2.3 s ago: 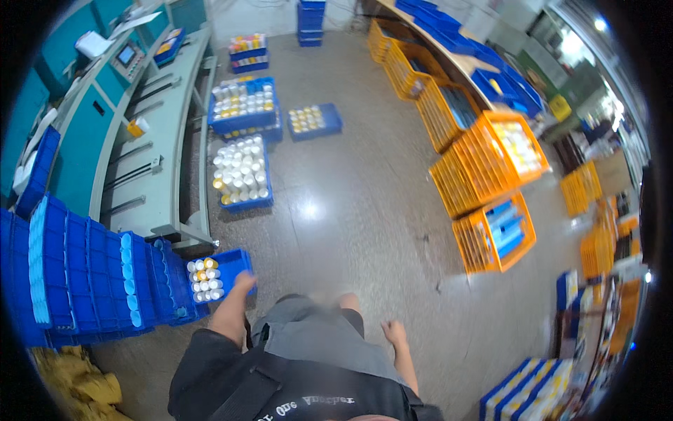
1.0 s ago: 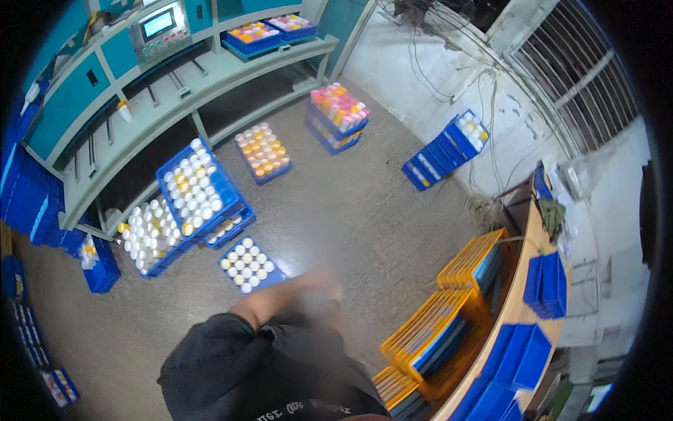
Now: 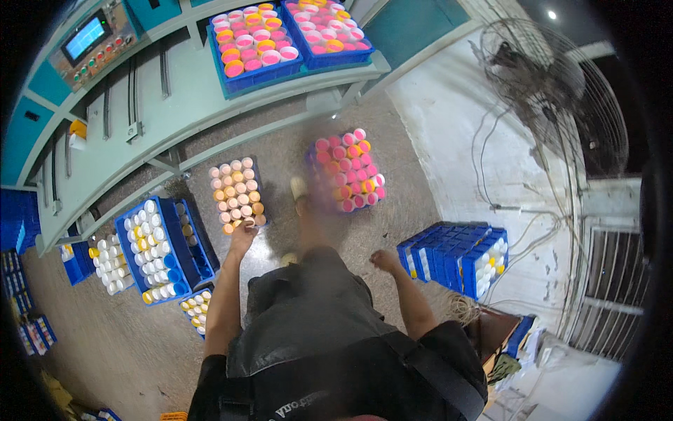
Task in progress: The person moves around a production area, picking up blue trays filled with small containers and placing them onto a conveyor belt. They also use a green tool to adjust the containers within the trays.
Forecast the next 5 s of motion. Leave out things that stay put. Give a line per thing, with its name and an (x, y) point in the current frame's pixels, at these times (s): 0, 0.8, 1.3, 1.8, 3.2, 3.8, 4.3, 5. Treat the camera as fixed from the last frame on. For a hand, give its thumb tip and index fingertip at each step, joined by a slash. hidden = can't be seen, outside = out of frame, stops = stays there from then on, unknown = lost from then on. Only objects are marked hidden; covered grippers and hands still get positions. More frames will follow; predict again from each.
bunch of cups with pink pellets: (334, 37) (334, 37) (334, 37) (335, 47) (262, 60) (258, 70) stops
bunch of cups with pink pellets: (318, 11) (318, 11) (318, 11) (318, 11) (318, 11) (318, 24) (323, 14) (247, 25)
left hand: (253, 231)/(249, 226) (246, 199)/(241, 203) (303, 82)/(298, 71) (332, 56)/(326, 43) (245, 67)/(239, 43) (321, 24)/(313, 15) (314, 11)/(312, 5) (231, 33)/(229, 16)
right hand: (367, 258)/(369, 256) (327, 179)/(330, 175) (357, 88)/(356, 83) (348, 55)/(341, 41) (278, 56)/(268, 39) (335, 28)/(327, 13) (339, 17)/(332, 3) (272, 23)/(262, 12)

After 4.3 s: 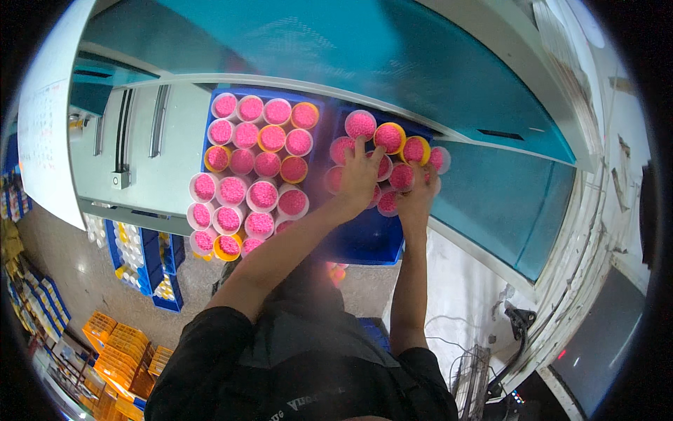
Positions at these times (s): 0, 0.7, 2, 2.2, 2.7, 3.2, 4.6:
blue tray of pink-filled cups: (256, 168) (256, 168) (263, 180) (263, 178) (254, 169) (251, 212) (247, 260)
bunch of cups with pink pellets: (387, 163) (275, 118) (267, 128) stops
left hand: (372, 165)/(379, 147) (229, 148)/(239, 104) (184, 187)/(209, 178) (180, 179)/(204, 171) (181, 172)/(209, 170) (172, 205)/(206, 208) (257, 179)/(259, 187)
right hand: (401, 190)/(411, 161) (295, 161)/(294, 120) (288, 173)/(306, 147) (322, 257)/(324, 254) (241, 247)/(248, 230) (248, 279)/(256, 263) (268, 311)/(266, 298)

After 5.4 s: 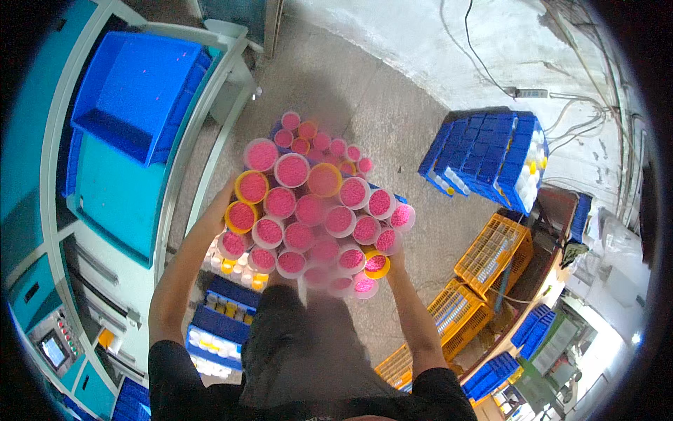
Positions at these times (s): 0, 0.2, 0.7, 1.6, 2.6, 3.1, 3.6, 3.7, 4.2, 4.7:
blue tray of pink-filled cups: (312, 221) (323, 187) (314, 167) stops
blue plastic tray: (140, 95) (140, 95) (140, 95) (470, 267) (484, 403) (503, 387) (526, 371) stops
green air blow gun: hidden hidden hidden (550, 291) (550, 291) (550, 291) (533, 286) (541, 276) (536, 247) hidden
left hand: (232, 171)/(255, 178) (266, 134)/(282, 147) (242, 127)/(236, 118) (400, 297)/(410, 289) (500, 389)/(501, 392) (518, 292)/(517, 284) (509, 322)/(507, 320) (509, 304)/(510, 299) (499, 183)/(485, 179) (498, 192)/(492, 186)
right hand: (386, 229)/(378, 223) (383, 207)/(376, 201) (380, 220)/(379, 219) (416, 325)/(406, 311) (460, 410)/(458, 409) (491, 408)/(490, 409) (533, 297)/(531, 293) (539, 292)/(538, 288) (541, 258)/(546, 252) (527, 267)/(526, 259)

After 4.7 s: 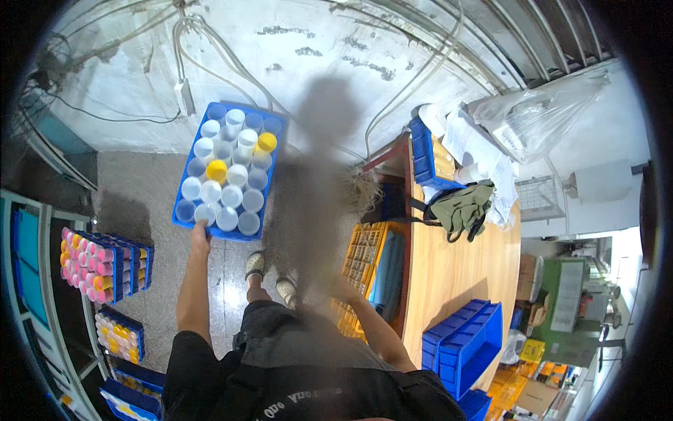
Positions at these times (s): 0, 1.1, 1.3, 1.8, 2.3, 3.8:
green air blow gun: hidden (283, 322) (278, 298) (264, 270) (266, 299) (258, 277)
blue tray of mostly white cups: (229, 172) (236, 351) (235, 347) (241, 348) (241, 351) (229, 358)
left hand: (205, 219)/(205, 217) (239, 372)/(225, 381) (240, 374)/(234, 376) (243, 377)/(236, 379) (241, 372)/(223, 377) (237, 384)/(237, 384)
right hand: (313, 289)/(316, 277) (291, 342)/(310, 322) (282, 318)/(308, 307) (266, 297)/(299, 288) (272, 323)/(300, 309) (260, 296)/(284, 288)

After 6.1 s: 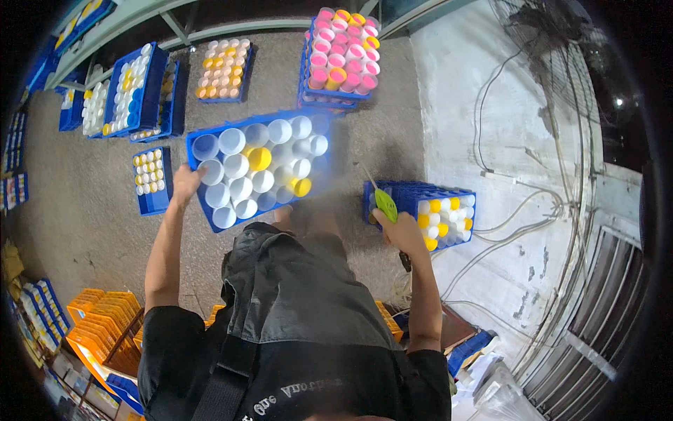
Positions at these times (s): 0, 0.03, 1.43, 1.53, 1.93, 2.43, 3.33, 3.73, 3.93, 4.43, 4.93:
green air blow gun: (386, 204) (382, 198) (332, 138) (321, 149) (313, 260) (360, 285) (423, 316) (395, 287) (370, 283) (404, 272) (439, 273)
blue tray of mostly white cups: (259, 166) (254, 163) outside stops
blue tray of white and yellow cups: (444, 219) (444, 219) (444, 219) (444, 219) (444, 219) (444, 219) (444, 231) (406, 260) (387, 253) (371, 242) (384, 262)
left hand: (209, 170)/(200, 169) (201, 166)/(194, 166) (286, 31)/(288, 36) (295, 66)/(293, 72) (331, 147)/(327, 146) (378, 196)/(374, 193) (392, 200)/(391, 197) (345, 236)/(330, 223) (329, 231)/(316, 204) (306, 224)/(298, 210) (312, 238)/(302, 230)
right hand: (373, 223)/(389, 240) (371, 212)/(387, 230) (314, 131)/(333, 140) (308, 143)/(323, 148) (302, 248)/(307, 251) (342, 267)/(344, 271) (421, 316)/(419, 312) (394, 295)/(398, 293) (370, 293)/(376, 292) (400, 280)/(408, 280) (434, 280)/(441, 278)

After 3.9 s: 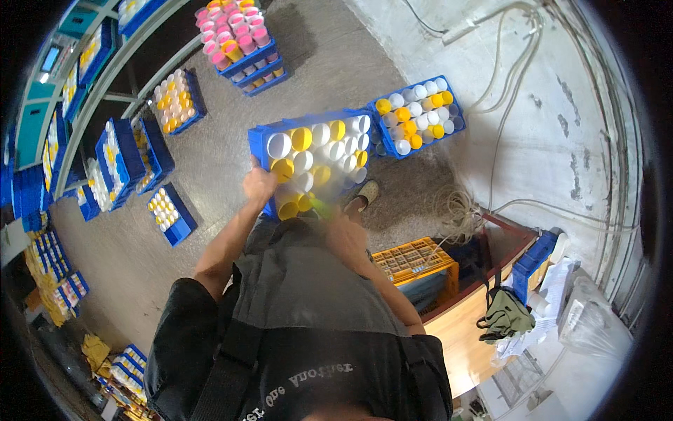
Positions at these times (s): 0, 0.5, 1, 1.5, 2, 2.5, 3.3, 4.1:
green air blow gun: (321, 207) (362, 179) (413, 162) (383, 183) (342, 195) (342, 227) (403, 172) (366, 219)
blue tray of white and yellow cups: (313, 163) (289, 160) (312, 175) (322, 194) (318, 203) (311, 193) (306, 199) (289, 193)
left hand: (270, 173)/(248, 156) (247, 178)/(240, 169) (255, 187)/(248, 185) (268, 200)/(249, 183) (275, 196)/(250, 182) (266, 188)/(248, 181) (254, 209)/(250, 208) (248, 205)/(240, 204)
right hand: (325, 219)/(338, 216) (360, 190)/(376, 188) (409, 174)/(424, 170) (386, 194)/(399, 184) (348, 210)/(360, 194) (348, 235)/(360, 223) (403, 183)/(416, 175) (371, 230)/(380, 213)

